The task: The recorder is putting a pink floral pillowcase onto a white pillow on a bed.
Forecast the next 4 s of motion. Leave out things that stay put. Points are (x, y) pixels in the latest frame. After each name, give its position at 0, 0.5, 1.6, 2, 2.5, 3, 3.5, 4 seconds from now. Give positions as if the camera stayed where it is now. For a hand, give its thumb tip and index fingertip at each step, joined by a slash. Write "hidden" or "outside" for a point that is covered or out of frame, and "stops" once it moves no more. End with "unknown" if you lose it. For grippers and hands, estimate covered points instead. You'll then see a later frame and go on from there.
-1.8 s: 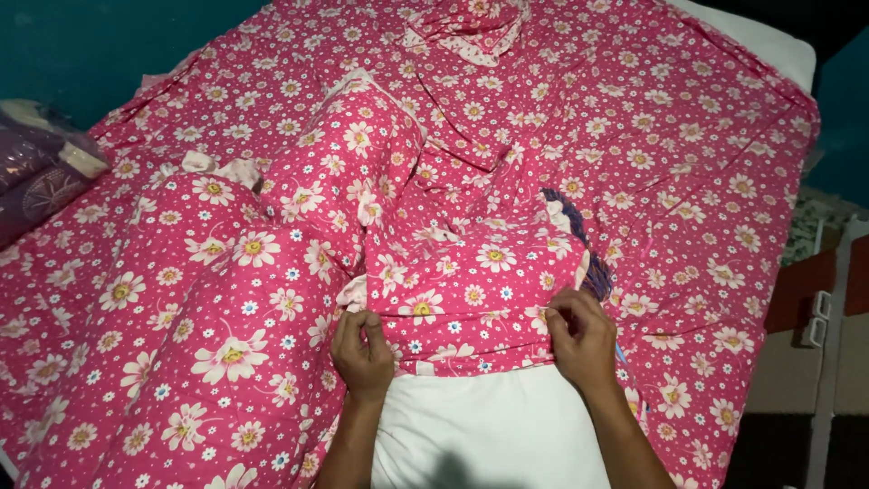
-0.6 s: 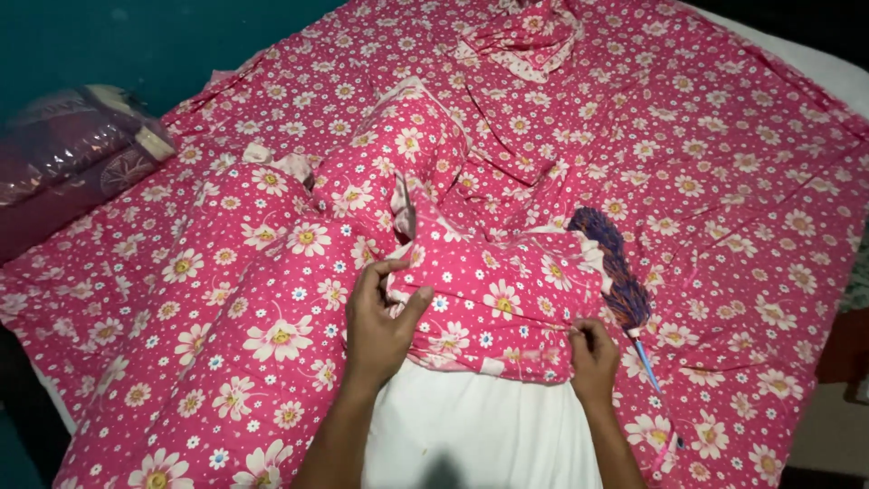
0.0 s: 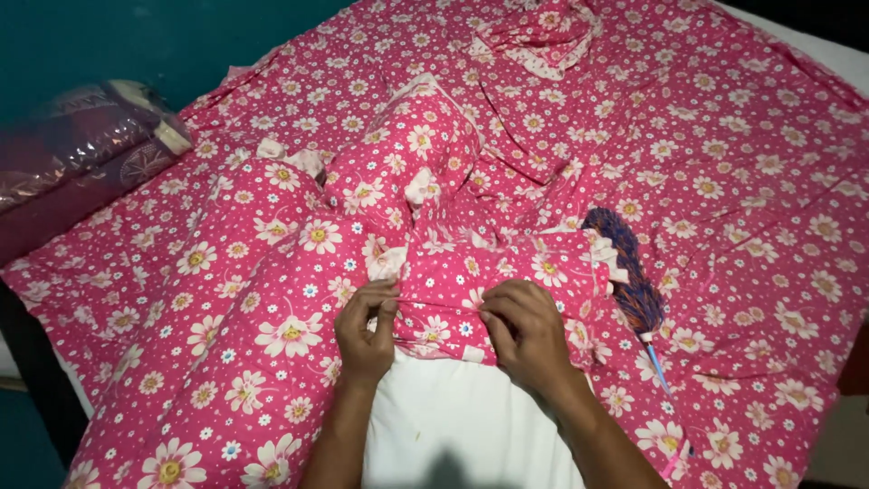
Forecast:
white pillow with blue piping: (464, 414) (468, 422) (468, 424) (467, 424) (469, 425) (474, 423) (492, 424) (496, 423)
pink floral ruffled pillowcase: (496, 292) (494, 298) (492, 292) (478, 292) (481, 289) (480, 290) (484, 293) (489, 289)
left hand: (392, 297)/(394, 295) (404, 308)/(401, 287) (412, 315)/(415, 307) (411, 325)/(407, 316) (413, 331)/(412, 327) (432, 317)/(423, 310) (546, 352)/(545, 311) (544, 351)/(538, 310)
right hand: (483, 313)/(483, 302) (472, 327)/(474, 323) (485, 338)/(487, 337) (483, 337)/(483, 335) (468, 335)/(460, 319) (501, 324)/(498, 310) (572, 319)/(570, 312) (594, 316)/(591, 300)

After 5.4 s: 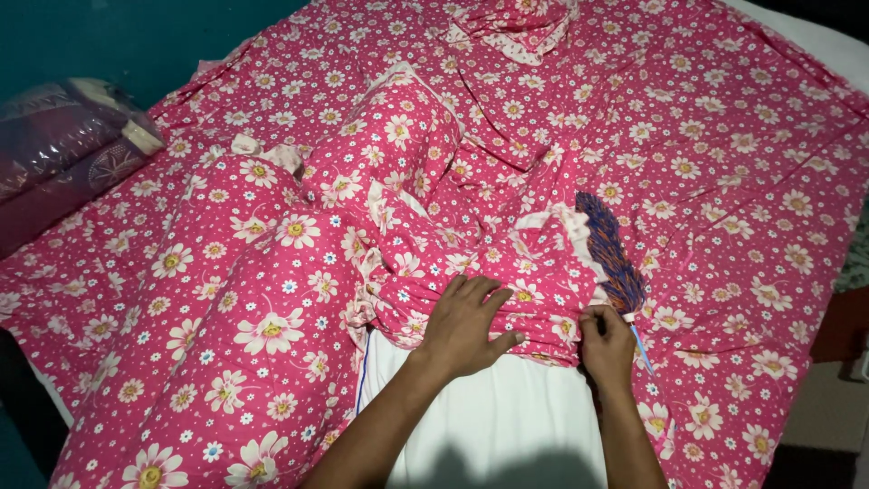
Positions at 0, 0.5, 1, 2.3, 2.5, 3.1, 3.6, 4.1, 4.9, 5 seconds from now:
white pillow with blue piping: (486, 414) (489, 418) (468, 385) (494, 399) (496, 398) (494, 396) (495, 405) (475, 404) (461, 406) (460, 407)
left hand: (522, 337)/(507, 290) (524, 342)/(499, 293) (573, 412)/(560, 373) (546, 312)/(541, 291) (526, 305)/(528, 290) (538, 298)/(536, 261) (517, 368)/(504, 327) (419, 323)/(415, 305) (385, 340)/(377, 333) (381, 347)/(380, 335)
right hand: (583, 316)/(585, 313) (591, 323)/(584, 326) (569, 343)/(581, 285) (582, 303)/(577, 284) (588, 312)/(582, 292) (583, 333)/(581, 316) (568, 324)/(570, 308) (542, 336)/(541, 333) (525, 351)/(535, 350) (540, 351)/(551, 355)

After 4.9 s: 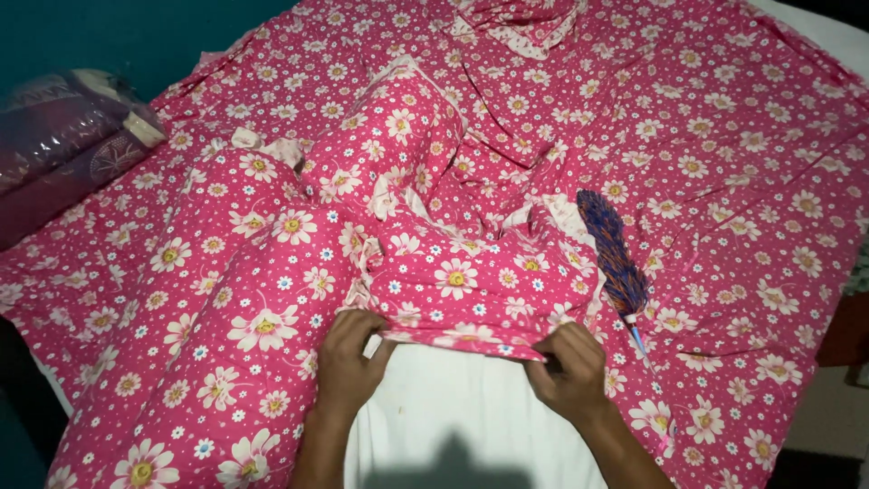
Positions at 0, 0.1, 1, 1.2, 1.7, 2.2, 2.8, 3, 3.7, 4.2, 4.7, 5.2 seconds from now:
white pillow with blue piping: (462, 405) (461, 405) (484, 404) (489, 398) (453, 367) (451, 371) (443, 390) (440, 389) (445, 395) (449, 392) (466, 387) (471, 383)
pink floral ruffled pillowcase: (478, 288) (477, 290) (484, 283) (482, 272) (452, 226) (451, 231) (453, 256) (452, 256) (450, 261) (448, 259) (455, 262) (456, 256)
left hand: (387, 338)/(378, 330) (382, 344)/(382, 332) (391, 335)/(382, 332) (395, 320)/(386, 315) (377, 283)/(374, 245) (388, 286)/(376, 266) (384, 293)/(372, 290) (379, 301)/(372, 290) (393, 308)/(383, 307) (402, 301)/(390, 291) (385, 317)/(380, 297) (420, 343)/(405, 303)
right hand: (527, 350)/(537, 349) (542, 351)/(553, 354) (561, 345)/(579, 347) (564, 332)/(575, 339) (543, 279)/(535, 285) (513, 286)/(523, 270) (473, 341)/(487, 342) (466, 342)/(477, 338) (464, 333)/(462, 318) (473, 326)/(469, 315) (547, 328)/(547, 320) (529, 317)/(538, 296)

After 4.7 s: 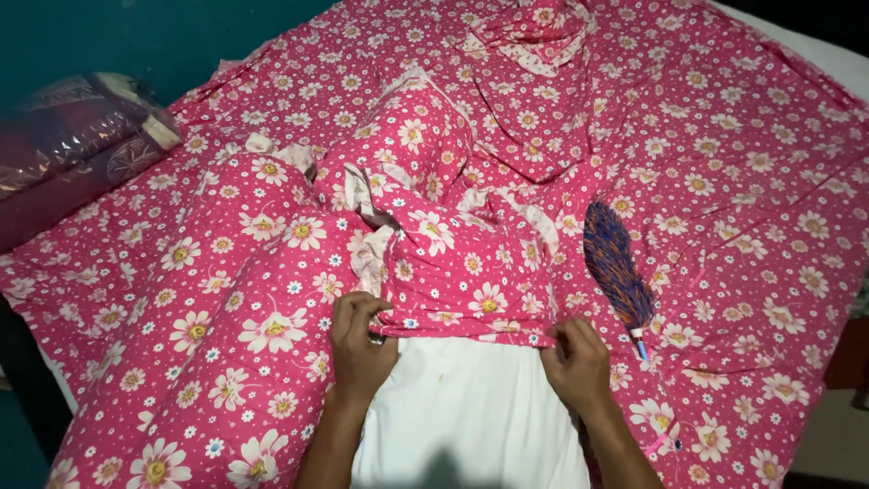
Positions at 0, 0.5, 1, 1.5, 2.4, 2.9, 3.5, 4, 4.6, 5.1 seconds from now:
white pillow with blue piping: (468, 397) (473, 393) (491, 384) (509, 375) (517, 391) (515, 386) (529, 361) (534, 380) (538, 387) (539, 390)
pink floral ruffled pillowcase: (462, 272) (462, 266) (505, 237) (503, 236) (517, 253) (509, 249) (541, 215) (537, 229) (549, 241) (550, 244)
left hand: (391, 324)/(386, 303) (425, 351)/(412, 311) (427, 304)/(396, 295) (449, 290)/(451, 285) (476, 321)/(474, 309) (472, 317)/(446, 304) (461, 276)/(449, 269) (599, 319)/(576, 270) (571, 318)/(573, 303) (561, 317)/(580, 298)
right hand: (550, 340)/(551, 332) (531, 328)/(541, 308) (576, 295)/(592, 281) (605, 298)/(608, 284) (587, 334)/(601, 336) (604, 315)/(606, 320) (612, 262)/(619, 275) (622, 297)/(631, 301) (627, 331)/(631, 326) (619, 336)/(630, 338)

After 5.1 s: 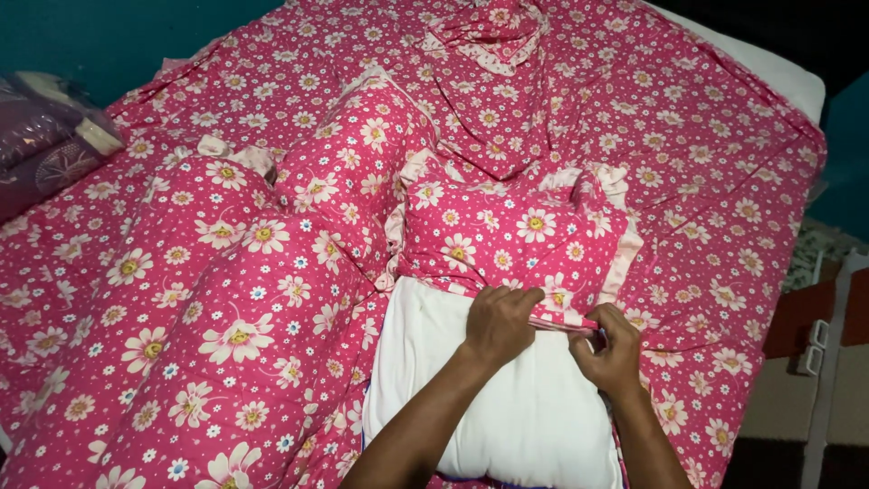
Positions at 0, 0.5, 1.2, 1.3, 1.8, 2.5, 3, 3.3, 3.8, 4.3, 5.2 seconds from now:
white pillow with blue piping: (505, 386) (504, 383) (510, 374) (529, 371) (538, 356) (472, 349) (465, 353) (455, 360) (458, 361) (468, 367) (530, 365)
pink floral ruffled pillowcase: (511, 242) (513, 241) (518, 227) (542, 221) (550, 202) (485, 176) (479, 182) (476, 195) (484, 195) (490, 198) (538, 214)
left hand: (524, 313)/(540, 293) (530, 311)/(544, 286) (495, 289)/(500, 276) (487, 281)/(489, 271) (476, 276)/(470, 263) (479, 259)/(460, 236) (448, 249)/(441, 244) (435, 242)/(421, 256) (453, 285)/(440, 265) (466, 288)/(460, 266) (452, 267)/(441, 258)
right hand: (578, 328)/(589, 329) (591, 328)/(595, 330) (583, 304)/(590, 294) (580, 296)/(588, 284) (590, 288)/(606, 261) (519, 236)/(534, 209) (523, 256)/(525, 246) (504, 298)/(502, 288) (485, 304)/(515, 245) (492, 301)/(499, 258) (562, 294)/(599, 236)

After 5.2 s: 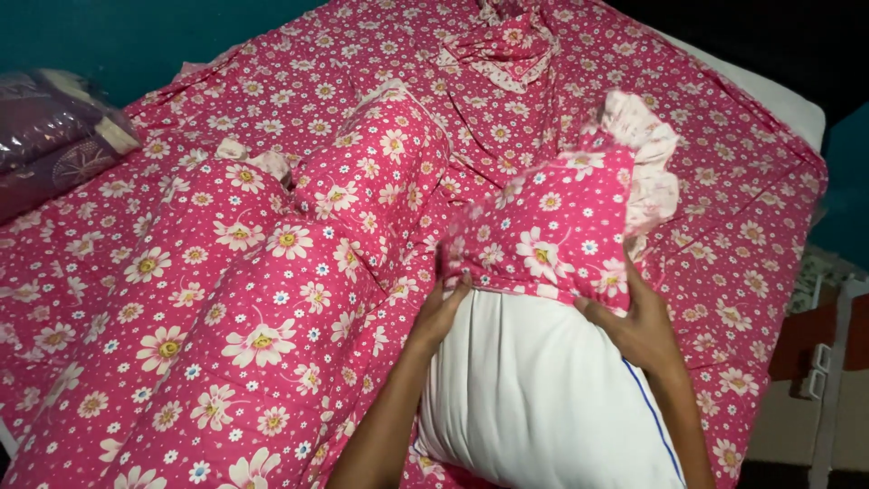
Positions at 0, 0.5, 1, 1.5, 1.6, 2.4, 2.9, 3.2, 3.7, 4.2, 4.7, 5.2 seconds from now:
white pillow with blue piping: (543, 374) (493, 376) (433, 339) (433, 342) (444, 348) (473, 370) (488, 380) (495, 387) (496, 373) (488, 378) (479, 385) (462, 369)
pink floral ruffled pillowcase: (554, 224) (497, 217) (434, 195) (437, 188) (438, 186) (473, 198) (485, 195) (488, 204) (472, 208) (459, 213) (448, 213) (436, 215)
left hand: (466, 273)/(453, 265) (438, 267)/(394, 243) (403, 269)/(398, 250) (412, 265)/(376, 228) (426, 269)/(389, 234) (464, 270)/(447, 261) (478, 272)/(465, 259) (482, 280)/(477, 258) (479, 306)/(475, 286) (466, 302)/(449, 288) (476, 314)/(462, 289) (433, 288)/(431, 280)
right hand: (579, 303)/(615, 247) (590, 318)/(587, 285) (518, 307)/(521, 279) (459, 263)/(459, 245) (464, 260)/(466, 240) (496, 281)/(503, 280) (494, 305)/(506, 293) (499, 298)/(513, 248) (512, 281)/(526, 265) (497, 308)/(502, 301) (500, 301)/(501, 289) (475, 304)/(479, 299)

